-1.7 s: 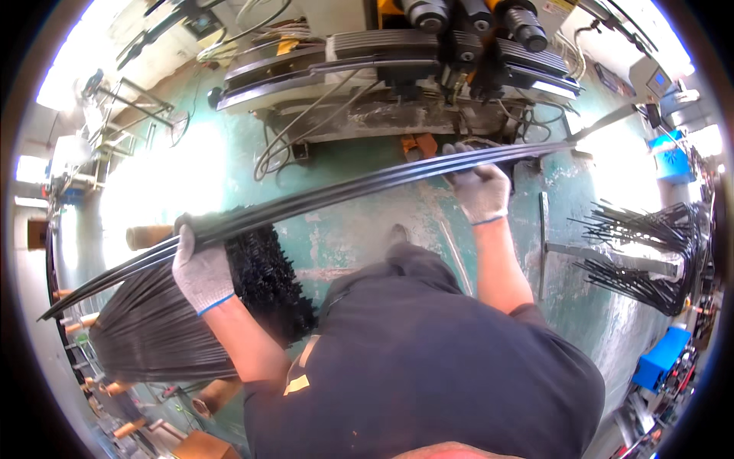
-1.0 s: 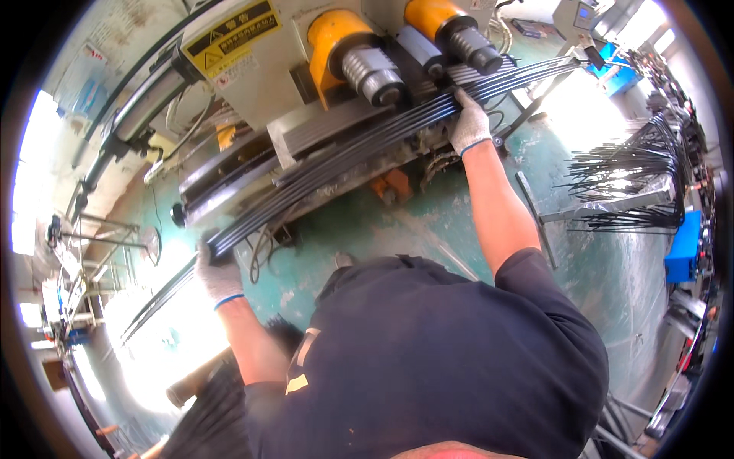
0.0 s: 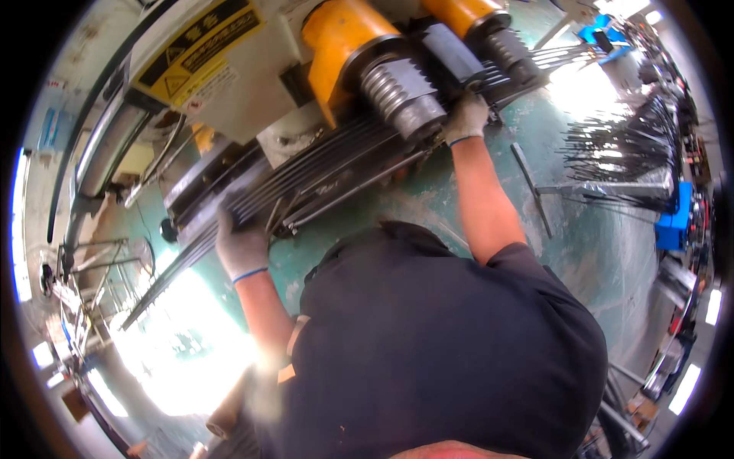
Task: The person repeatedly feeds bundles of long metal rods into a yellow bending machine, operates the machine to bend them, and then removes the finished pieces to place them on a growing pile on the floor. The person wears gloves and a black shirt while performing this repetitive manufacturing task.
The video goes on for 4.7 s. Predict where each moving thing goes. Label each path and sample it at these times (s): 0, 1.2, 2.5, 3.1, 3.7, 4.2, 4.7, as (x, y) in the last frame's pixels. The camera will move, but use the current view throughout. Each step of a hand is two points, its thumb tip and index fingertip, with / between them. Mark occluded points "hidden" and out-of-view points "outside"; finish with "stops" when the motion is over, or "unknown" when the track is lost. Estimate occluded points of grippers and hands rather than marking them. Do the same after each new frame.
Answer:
bundle of long black metal rods: (330, 154) (283, 186) (247, 213) (324, 190) (324, 190) (324, 190) (329, 133)
left hand: (215, 211)/(226, 194) (182, 268)/(189, 243) (137, 319)/(133, 312) (142, 340)/(145, 325) (287, 242)/(290, 238) (264, 245)/(268, 236) (190, 257)/(202, 225)
right hand: (458, 91)/(453, 87) (472, 154)/(481, 140) (435, 212)/(435, 214) (418, 209)/(420, 214) (448, 170)/(442, 173) (452, 197)/(451, 201) (476, 105)/(474, 92)

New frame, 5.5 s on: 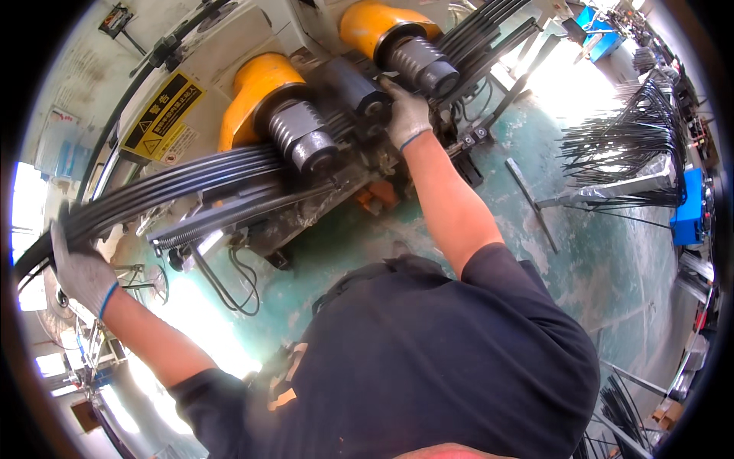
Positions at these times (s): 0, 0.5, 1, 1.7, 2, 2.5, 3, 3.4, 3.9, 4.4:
bundle of long black metal rods: (266, 161) (352, 124) (343, 124) (341, 124) (346, 122) (350, 129) (343, 135) (339, 142) (340, 138) (539, 218)
left hand: (58, 223)/(67, 201) (122, 17)/(128, 0) outside outside outside outside (121, 65)/(135, 47) (102, 94)/(110, 59) (97, 94)/(119, 61) (238, 313)/(239, 283)
right hand: (380, 98)/(385, 79) (389, 86)/(386, 81) (386, 91)/(385, 83) (380, 118)/(383, 81) (391, 95)/(385, 85) (383, 99)/(383, 91) (381, 102)/(379, 101) (375, 110)/(379, 103) (378, 102)/(376, 98) (560, 177)/(554, 180)

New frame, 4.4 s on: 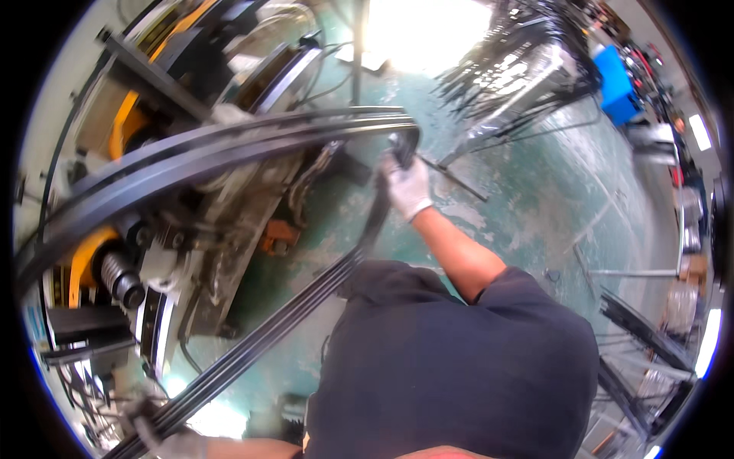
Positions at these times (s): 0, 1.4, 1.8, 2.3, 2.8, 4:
left hand: (140, 414)/(132, 396) (409, 308)/(401, 305) (404, 418)/(399, 419) (400, 458)/(397, 456) outside outside
right hand: (388, 155)/(386, 161) (465, 180)/(467, 171) (322, 371)/(304, 363) outside outside outside

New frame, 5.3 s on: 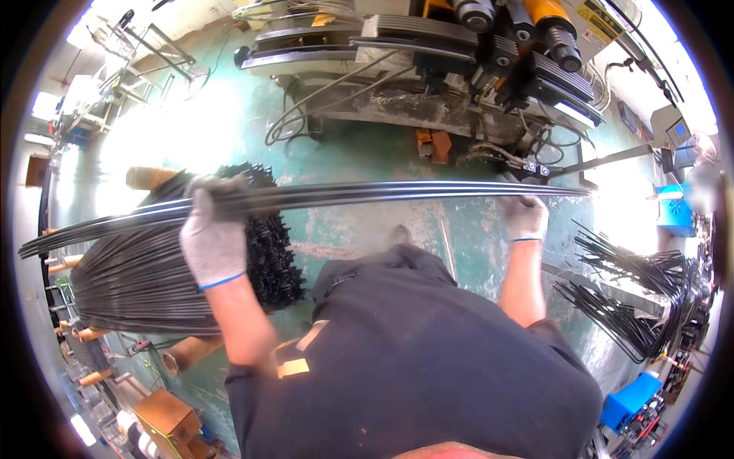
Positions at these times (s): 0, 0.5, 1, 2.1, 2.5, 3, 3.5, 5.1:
bundle of long black metal rods: (338, 193) (397, 98) (420, 54) (412, 54) (395, 48) (338, 40) (309, 51) (391, 113)
left hand: (196, 195)/(203, 183) (192, 74)/(205, 64) (282, 28)/(296, 26) (303, 21)/(317, 17) (317, 21)/(328, 21) (213, 49)/(227, 42) (163, 74)/(168, 69) (311, 116)/(313, 113)
right hand: (524, 191)/(522, 184) (544, 116)/(537, 113) (530, 60)/(527, 56) (531, 69)/(526, 68) (520, 114)/(530, 111) (500, 139)/(496, 142) (463, 154)/(455, 160) (484, 149)/(482, 158)

